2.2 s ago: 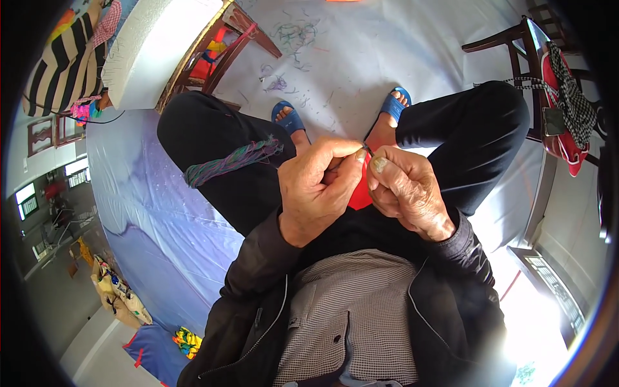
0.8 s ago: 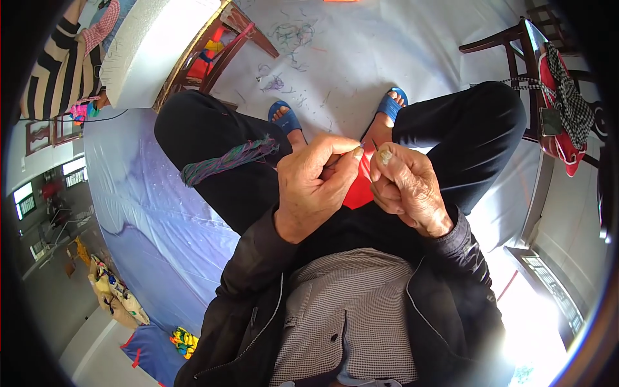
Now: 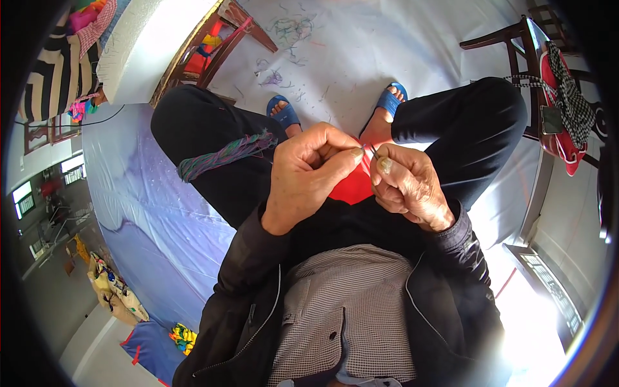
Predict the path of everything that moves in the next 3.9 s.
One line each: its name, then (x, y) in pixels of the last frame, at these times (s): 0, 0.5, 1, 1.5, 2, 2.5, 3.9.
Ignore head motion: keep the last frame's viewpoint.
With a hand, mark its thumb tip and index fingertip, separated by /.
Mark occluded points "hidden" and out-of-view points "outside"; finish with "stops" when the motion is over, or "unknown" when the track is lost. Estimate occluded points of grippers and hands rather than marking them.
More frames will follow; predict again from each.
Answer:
small dark thread snips: (374, 153) (366, 169) (366, 171) (381, 165) (545, 60) (557, 55) hidden
left hand: (353, 153)/(353, 154) (351, 169)/(343, 172) (352, 170)/(339, 174) (356, 162)/(358, 169) (338, 145)/(339, 149) (366, 135)/(370, 136) (316, 120)/(329, 121)
right hand: (379, 158)/(379, 181) (373, 178)/(372, 192) (371, 179)/(373, 196) (384, 171)/(385, 189) (545, 68)/(541, 65) (567, 82)/(568, 82) (508, 53)/(503, 52)

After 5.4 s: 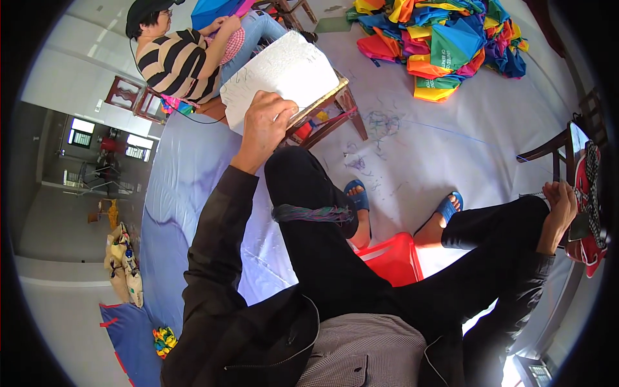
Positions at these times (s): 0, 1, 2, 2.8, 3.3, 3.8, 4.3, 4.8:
blue thread with needle: (426, 124) (417, 98) hidden hidden hidden hidden hidden hidden
bundle of multicolored threads: (311, 214) (311, 214) (311, 214) (311, 214) (311, 214) (324, 216) (326, 210) (329, 220)
left hand: (292, 110)/(293, 107) (297, 60)/(296, 57) (304, 61)/(304, 58) (283, 65)/(282, 54) (302, 169)/(306, 156) (308, 186)/(310, 176) (313, 183)/(315, 173) (315, 192)/(320, 183)
right hand: (563, 183)/(558, 181) (552, 175)/(547, 178) (532, 186)/(532, 186) (492, 192)/(494, 190) (381, 221)/(380, 215) (355, 214)/(357, 213) (372, 207)/(372, 212) (361, 215)/(362, 215)

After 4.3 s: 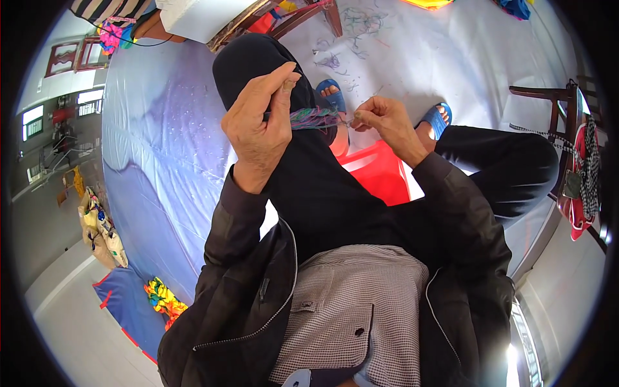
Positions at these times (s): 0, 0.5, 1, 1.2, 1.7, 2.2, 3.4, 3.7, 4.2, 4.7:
bundle of multicolored threads: (309, 118) (307, 131) (310, 122) (319, 121) (327, 119) (326, 119) (293, 121) stops
pink-purple thread: hidden hidden (361, 113) (374, 117) (399, 118) (426, 124) (521, 212) (527, 220) (516, 225) (513, 223)
left hand: (286, 81)/(290, 67) (289, 94)/(297, 81) (287, 85)/(293, 70) unknown
right hand: (359, 112)/(358, 118) (343, 121)/(345, 121) (371, 111)/(371, 115) (387, 109)/(385, 116) (422, 112)/(420, 124) (485, 127)/(476, 138) (559, 242)/(556, 242) (535, 259)/(532, 259) (499, 268)/(495, 266) (489, 272)/(487, 270)

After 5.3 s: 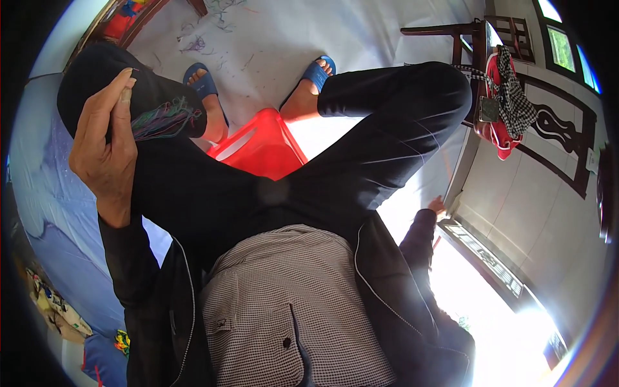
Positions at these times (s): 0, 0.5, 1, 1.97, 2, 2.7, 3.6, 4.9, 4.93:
pink-purple thread: (419, 155) hidden hidden hidden hidden hidden (418, 163) (398, 165) (398, 165)
left hand: (120, 93)/(126, 73) (115, 111)/(114, 87) (129, 141)/(123, 115) unknown
right hand: (432, 190)/(429, 196) (380, 132)/(380, 123) (375, 131)/(374, 126) (310, 118)/(313, 117) (310, 117)/(312, 116) (306, 117)/(308, 116) (326, 104)/(324, 110) (313, 115)/(317, 119) (311, 116)/(317, 119)

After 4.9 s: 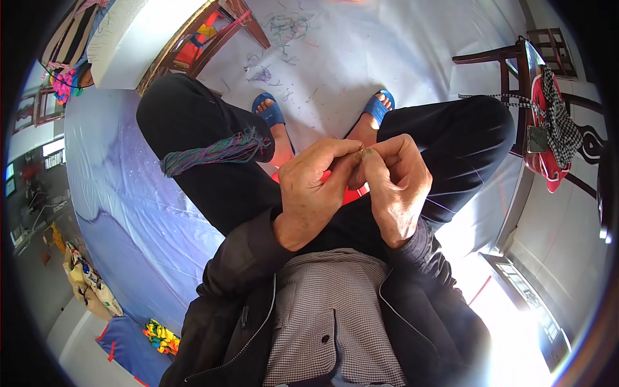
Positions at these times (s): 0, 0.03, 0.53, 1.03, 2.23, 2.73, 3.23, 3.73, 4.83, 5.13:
pink-purple thread: (440, 203) (440, 203) (440, 204) (439, 205) (439, 207) (439, 205) (416, 173) (420, 190) (406, 173) (415, 171)
sewing needle: (362, 148) (362, 148) (361, 148) hidden hidden hidden (383, 179) (401, 209) (393, 203) (391, 202)
right hand: (368, 153)/(372, 157) (366, 154)/(372, 157) (366, 152)/(372, 158) (368, 153)/(372, 157) (365, 151)/(367, 151) (365, 151)/(366, 147) (454, 158)/(456, 156) (445, 147)/(447, 145) (450, 143)/(450, 143) (456, 136)/(453, 138)

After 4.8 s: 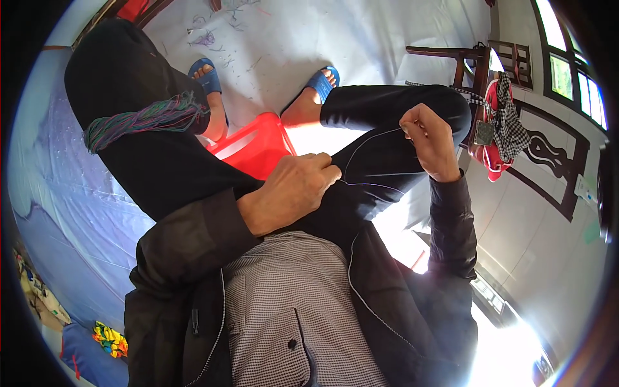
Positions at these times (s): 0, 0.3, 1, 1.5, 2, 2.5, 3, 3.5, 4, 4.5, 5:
pink-purple thread: (358, 150) (368, 149) (404, 107) (405, 92) (372, 52) (339, 60) (338, 67) (331, 80) (331, 85) (329, 87) (329, 90)
sewing needle: (342, 181) (340, 180) (270, 132) hidden hidden hidden hidden hidden hidden hidden hidden
left hand: (328, 180)/(332, 177) (328, 181)/(331, 177) (263, 131)/(262, 133) (245, 122)/(244, 119) (326, 83)/(342, 37) (322, 70)/(331, 56) (317, 68)/(320, 70) (311, 84)/(312, 91) (311, 88)/(313, 96) stops
right hand: (405, 125)/(405, 125) (413, 120)/(410, 120) (548, 118)/(541, 113) (577, 125)/(575, 124) (419, 47)/(386, 36) (351, 54)/(336, 44) (363, 61)/(345, 51) (339, 77)/(335, 62) (336, 83)/(338, 69) (336, 86)/(334, 72) (339, 87)/(337, 70)

